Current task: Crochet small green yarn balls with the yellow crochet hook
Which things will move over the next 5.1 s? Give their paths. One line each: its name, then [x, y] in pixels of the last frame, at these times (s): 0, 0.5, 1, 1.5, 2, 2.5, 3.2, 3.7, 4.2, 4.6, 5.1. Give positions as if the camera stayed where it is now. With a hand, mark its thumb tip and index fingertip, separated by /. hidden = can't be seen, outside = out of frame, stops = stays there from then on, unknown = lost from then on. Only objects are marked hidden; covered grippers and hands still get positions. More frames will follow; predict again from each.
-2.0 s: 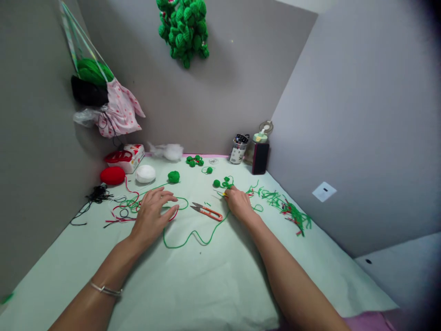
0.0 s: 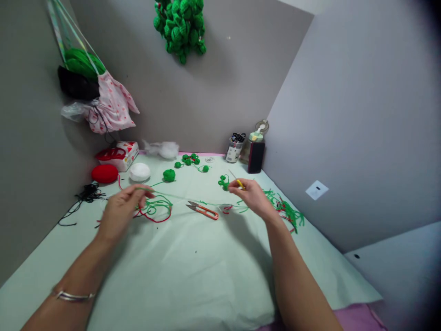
yellow crochet hook: [239, 183] [215, 203] [211, 205] [256, 183] [203, 213] [222, 203] [257, 192] [274, 185] [283, 184] [239, 176] [226, 170]
red thread snips: [203, 211] [203, 211] [203, 211] [203, 211] [191, 217] [211, 208] [256, 199] [267, 189] [276, 192] [267, 201] [267, 201]
green yarn strand: [179, 197] [179, 207] [177, 210] [173, 202] [165, 206] [165, 205] [164, 206] [166, 206] [164, 207] [168, 202] [173, 203]
red and green yarn scraps: [225, 209] [220, 216] [205, 223] hidden hidden hidden hidden hidden hidden hidden hidden
small green crocheted ball: [226, 187] [226, 187] [226, 187] [226, 187] [226, 187] [235, 170] [228, 163] stops
left hand: [148, 188]/[155, 196] [172, 204]/[173, 202] [194, 220]/[197, 209] [162, 193]/[165, 196] [154, 189]/[156, 190] [154, 190]/[157, 192] [155, 190]/[158, 193] [158, 192]/[161, 194] [158, 193]/[161, 196] [164, 195]/[168, 199] [172, 200]/[173, 207]
right hand: [227, 189]/[226, 193] [215, 209]/[213, 210] [200, 213]/[202, 216] [247, 189]/[242, 188] [197, 220]/[201, 217] [217, 214]/[219, 210] [249, 199]/[252, 196] [263, 192]/[266, 189] [273, 186]/[277, 182] [233, 182]/[236, 177] [221, 176]/[224, 171]

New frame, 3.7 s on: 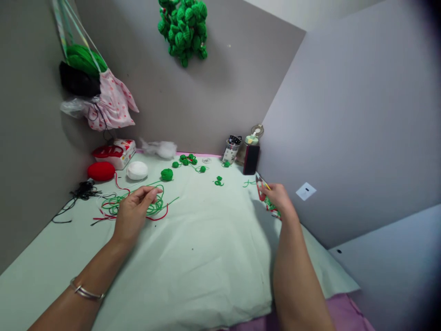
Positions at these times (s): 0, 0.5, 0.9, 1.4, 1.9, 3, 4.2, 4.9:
yellow crochet hook: [267, 186] [275, 185] [234, 177] [222, 171] [208, 209] [201, 216] [215, 198] [222, 197]
red thread snips: [260, 188] [269, 191] [263, 197] stops
green yarn strand: [165, 203] [163, 204] [167, 199] [172, 200] [191, 211] [184, 212] [195, 206] [197, 201]
left hand: [158, 189]/[160, 191] [158, 190]/[161, 193] [164, 193]/[167, 197] [172, 197]/[172, 204] [191, 210]/[194, 217] [176, 203]/[179, 196] [192, 212]/[189, 219] [192, 214]/[188, 220]
right hand: [256, 192]/[259, 190] [266, 186]/[270, 183] [229, 181]/[231, 177] [217, 176]/[220, 171] [194, 213]/[190, 207] [189, 226]/[190, 235] [199, 199]/[203, 207] [203, 194]/[207, 201]

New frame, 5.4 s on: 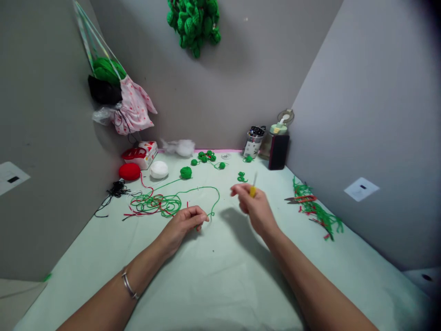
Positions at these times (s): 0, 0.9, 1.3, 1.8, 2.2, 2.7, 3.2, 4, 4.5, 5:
yellow crochet hook: [253, 191] [227, 210] [228, 214] [227, 211] [227, 210] [236, 198] [236, 202] [233, 204] [234, 231] [226, 247]
left hand: [211, 215]/[206, 222] [217, 222]/[214, 228] [212, 215]/[209, 223] [214, 214]/[211, 219] [212, 211]/[209, 218] [208, 206]/[203, 215] [209, 210]/[205, 217] stops
right hand: [235, 185]/[233, 192] [214, 209]/[214, 217] [212, 215]/[208, 216] [214, 213]/[214, 219] [207, 213]/[216, 221] [243, 181]/[229, 198] [225, 198]/[224, 204] [218, 207]/[215, 207] [216, 221]/[208, 221] [214, 223]/[206, 221]

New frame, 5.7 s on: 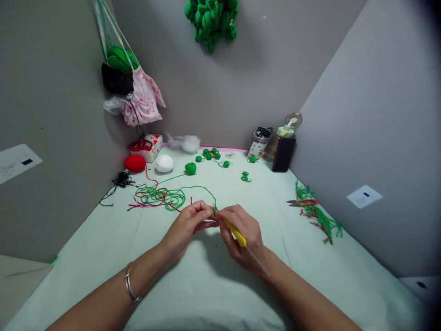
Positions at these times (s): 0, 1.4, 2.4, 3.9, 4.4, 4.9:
yellow crochet hook: [238, 235] [277, 211] [279, 226] [273, 250] [280, 228] [281, 230]
green yarn strand: [214, 211] [242, 234] [236, 218] [232, 218] [235, 223] [237, 228]
left hand: [218, 209]/[211, 217] [204, 165]/[217, 201] [246, 231]/[241, 201] [241, 220]/[231, 199] [245, 225]/[236, 199] [246, 233]/[239, 205]
right hand: [223, 221]/[212, 218] [257, 213]/[241, 221] [253, 217]/[243, 218] [239, 227]/[229, 220] [250, 221]/[241, 221] [254, 221]/[244, 223]

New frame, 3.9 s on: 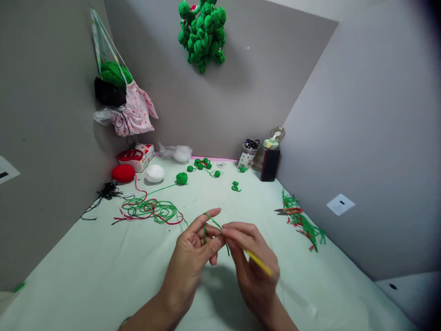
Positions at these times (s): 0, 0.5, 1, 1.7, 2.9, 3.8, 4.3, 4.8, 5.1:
yellow crochet hook: [258, 261] [264, 239] [265, 241] [268, 231] [273, 272] [267, 238] [269, 280] [263, 251] [247, 290]
green yarn strand: [220, 230] [223, 235] [225, 240] [224, 240] [222, 240] [225, 241] [220, 243] [224, 244] [222, 235]
left hand: [229, 232]/[220, 211] [232, 237]/[224, 211] [233, 245]/[228, 217] [228, 240]/[226, 216] [227, 237]/[228, 222] [229, 240]/[224, 218] [228, 242]/[222, 222] [230, 245]/[226, 221] [228, 236]/[228, 221]
right hand: [227, 239]/[217, 232] [237, 233]/[229, 234] [240, 233]/[231, 235] [246, 230]/[237, 233] [241, 248]/[227, 243] [246, 233]/[236, 237] [240, 257]/[227, 254] [237, 242]/[227, 244] [231, 254]/[218, 245]

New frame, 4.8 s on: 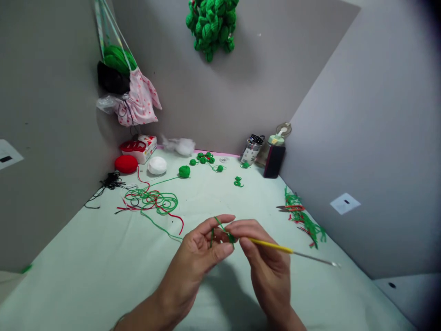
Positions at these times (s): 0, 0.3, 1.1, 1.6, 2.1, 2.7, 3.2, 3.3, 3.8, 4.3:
yellow crochet hook: [270, 246] [251, 282] [277, 245] [283, 247] [277, 246] [266, 286] [271, 250] [260, 273] [278, 238] [274, 247]
left hand: [236, 238]/[232, 214] [234, 229]/[232, 215] [238, 233]/[231, 211] [231, 232]/[225, 211] [234, 232]/[226, 209] [231, 230]/[225, 211] [241, 242]/[228, 211] [240, 242]/[226, 208] [233, 238]/[231, 217] [233, 234]/[232, 220]
right hand: [243, 235]/[233, 237] [235, 246]/[223, 238] [248, 235]/[238, 235] [253, 237]/[240, 239] [248, 237]/[239, 235] [238, 252]/[230, 243] [241, 242]/[231, 241] [235, 246]/[224, 237] [260, 235]/[247, 238] [246, 238]/[239, 237]

